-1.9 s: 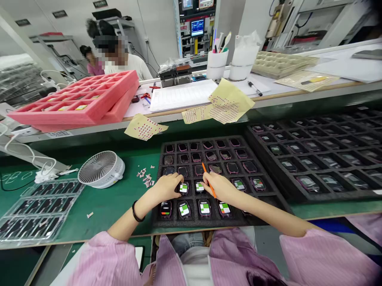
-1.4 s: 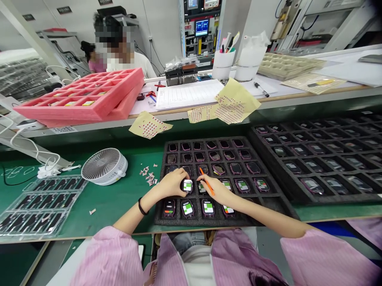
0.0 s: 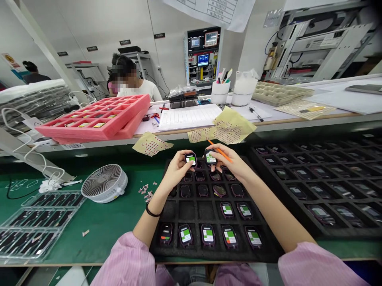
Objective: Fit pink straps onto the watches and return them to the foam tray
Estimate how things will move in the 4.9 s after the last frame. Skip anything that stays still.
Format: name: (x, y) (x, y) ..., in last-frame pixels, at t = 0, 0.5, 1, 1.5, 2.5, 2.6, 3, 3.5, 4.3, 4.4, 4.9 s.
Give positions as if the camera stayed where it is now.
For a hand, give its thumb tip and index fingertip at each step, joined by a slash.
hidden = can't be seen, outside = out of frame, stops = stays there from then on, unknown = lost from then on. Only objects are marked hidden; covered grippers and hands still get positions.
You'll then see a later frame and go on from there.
left hand: (196, 161)/(192, 153) (195, 160)/(192, 154) (194, 159)/(193, 153) (197, 173)/(194, 150) (191, 159)/(192, 150) (191, 159)/(192, 150) (189, 157)/(193, 153) (193, 162)/(192, 150) (196, 162)/(197, 158) (197, 165)/(196, 156) (194, 158)/(194, 160)
right hand: (209, 152)/(207, 150) (207, 158)/(203, 152) (207, 158)/(203, 154) (210, 156)/(204, 152) (207, 165)/(203, 153) (207, 165)/(203, 153) (205, 162)/(202, 156) (208, 164)/(203, 154) (205, 159)/(205, 159) (206, 162)/(204, 158) (205, 163)/(203, 158)

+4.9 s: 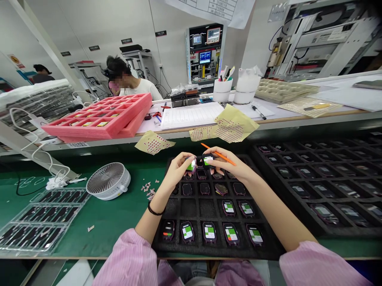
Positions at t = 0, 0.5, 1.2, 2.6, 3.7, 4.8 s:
left hand: (195, 157)/(195, 158) (191, 155)/(197, 152) (192, 156)/(197, 152) (192, 156)/(197, 152) (199, 163)/(197, 151) (204, 174)/(205, 160)
right hand: (207, 161)/(204, 156) (210, 153)/(206, 154) (210, 152)/(208, 153) (208, 160)/(207, 154) (209, 153)/(209, 155) (202, 168)/(197, 160)

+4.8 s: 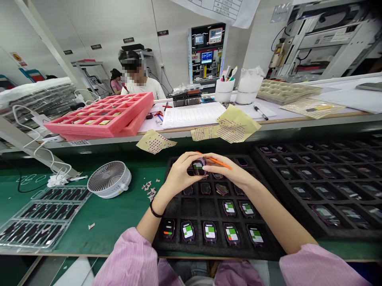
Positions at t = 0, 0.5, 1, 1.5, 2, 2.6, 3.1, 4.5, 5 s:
orange stick tool: (216, 160) (226, 164) (224, 165) (257, 157) (259, 166) (258, 169) (258, 170) (263, 197) (254, 201)
purple smartwatch body: (198, 167) (203, 172) (202, 172) (199, 168) (199, 170) (202, 169) (201, 171) (172, 205) (172, 206)
purple smartwatch body: (205, 165) (210, 170) (210, 170) (206, 166) (206, 168) (208, 166) (207, 167) (191, 205) (191, 205)
left hand: (205, 174)/(206, 159) (212, 179)/(211, 161) (209, 177)/(210, 162) (206, 176)/(204, 158) (208, 177)/(206, 159) (209, 176)/(207, 159) (208, 176)/(207, 159) (175, 213)/(175, 196) (230, 216)/(227, 201)
right hand: (203, 168)/(199, 160) (210, 174)/(201, 164) (206, 176)/(200, 162) (251, 151)/(228, 153) (249, 160)/(227, 174) (244, 163)/(223, 177) (244, 164)/(223, 179) (254, 193)/(249, 198) (250, 198)/(245, 199)

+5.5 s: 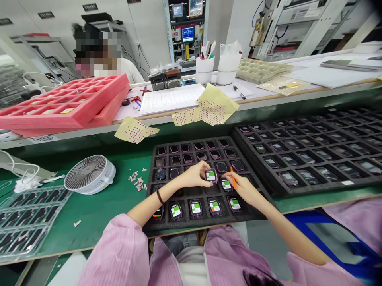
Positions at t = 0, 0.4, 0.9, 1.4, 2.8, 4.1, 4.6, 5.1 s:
orange stick tool: (233, 178) (225, 156) (201, 141) stops
purple smartwatch body: (210, 176) (186, 152) (163, 147) (167, 145) (167, 140) (169, 140) (167, 147) (169, 143)
purple smartwatch body: (226, 184) (205, 160) (176, 146) (180, 144) (179, 136) (180, 137) (184, 141) (182, 140)
left hand: (212, 187)/(211, 172) (194, 157)/(193, 145) (177, 144)/(178, 142) (178, 143)/(179, 142) (180, 147)/(176, 137) (180, 149)/(176, 137) (178, 142)/(178, 145) (184, 153)/(179, 143)
right hand: (225, 177)/(224, 180) (212, 161)/(207, 155) (188, 146)/(184, 142) (188, 146)/(186, 142) (189, 147)/(186, 137) (189, 147)/(187, 137) (187, 140)/(188, 141) (187, 150)/(187, 141)

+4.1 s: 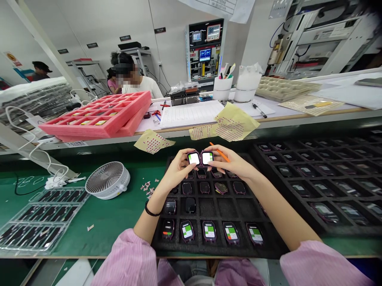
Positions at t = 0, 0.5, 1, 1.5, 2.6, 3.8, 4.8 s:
orange stick tool: (220, 153) (220, 154) (219, 155) (218, 155) (212, 161) (214, 165) (256, 162)
purple smartwatch body: (193, 159) (193, 166) (194, 162) (191, 167) (198, 167) (200, 172) (199, 173)
purple smartwatch body: (207, 158) (210, 161) (208, 161) (209, 162) (205, 165) (207, 171) (206, 170)
left hand: (198, 164)/(194, 151) (197, 157)/(195, 160) (202, 169)/(196, 157) (199, 159)/(195, 161) (201, 172)/(204, 159) (208, 177)/(212, 161) (209, 179)/(206, 161)
right hand: (207, 163)/(205, 152) (206, 156)/(206, 156) (205, 166)/(205, 156) (204, 158)/(204, 156) (200, 163)/(197, 157) (203, 179)/(195, 164) (244, 160)/(225, 173)

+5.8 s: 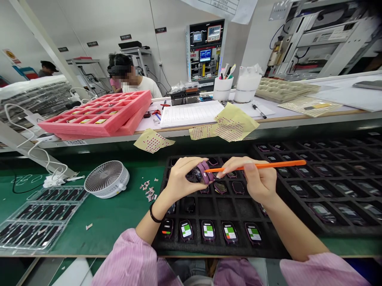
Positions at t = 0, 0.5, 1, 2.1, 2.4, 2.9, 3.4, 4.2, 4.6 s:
orange stick tool: (255, 166) (262, 170) (276, 188) (279, 197) (260, 177) (239, 146) (227, 148) stops
purple smartwatch body: (200, 173) (206, 179) (215, 200) (208, 207) stops
purple smartwatch body: (208, 171) (213, 178) (221, 202) (225, 206) stops
purple smartwatch body: (263, 210) (263, 210) (263, 210) (269, 202) (257, 187) (233, 152) (217, 151) stops
purple smartwatch body: (167, 228) (167, 228) hidden (165, 225) (186, 182) (195, 160) stops
left hand: (208, 180)/(209, 162) (211, 188)/(211, 173) (222, 214)/(216, 198) (165, 233)/(169, 219) (192, 193)/(185, 176) (201, 162)/(197, 149) (201, 163)/(199, 152) (203, 162)/(200, 156) (200, 158)/(200, 155)
right hand: (246, 163)/(222, 178) (245, 166)/(225, 176) (264, 184)/(259, 189) (267, 193)/(263, 196) (250, 178)/(240, 171) (222, 157)/(220, 137) (216, 153)/(212, 143) (214, 151)/(210, 146) (213, 151)/(210, 147)

